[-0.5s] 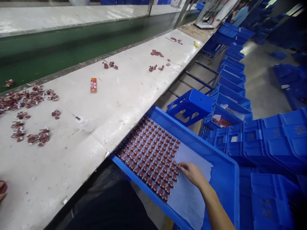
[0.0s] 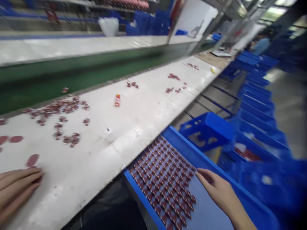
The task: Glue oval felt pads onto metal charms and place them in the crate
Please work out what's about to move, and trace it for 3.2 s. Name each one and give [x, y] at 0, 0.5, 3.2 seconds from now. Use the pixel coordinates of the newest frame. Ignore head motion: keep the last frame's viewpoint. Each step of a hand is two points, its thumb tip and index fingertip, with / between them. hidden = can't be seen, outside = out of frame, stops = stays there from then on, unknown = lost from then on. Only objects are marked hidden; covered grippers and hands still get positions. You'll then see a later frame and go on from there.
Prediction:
right hand: [197, 173]/[196, 172] [79, 78]/[84, 79] [116, 128]/[103, 132]

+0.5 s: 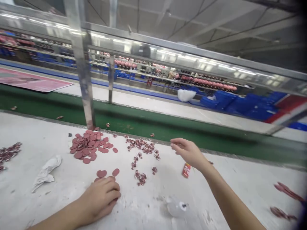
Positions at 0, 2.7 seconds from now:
left hand: [113, 197]/[120, 199] [109, 188]/[113, 177]
right hand: [170, 143]/[170, 142] [179, 206]/[160, 194]

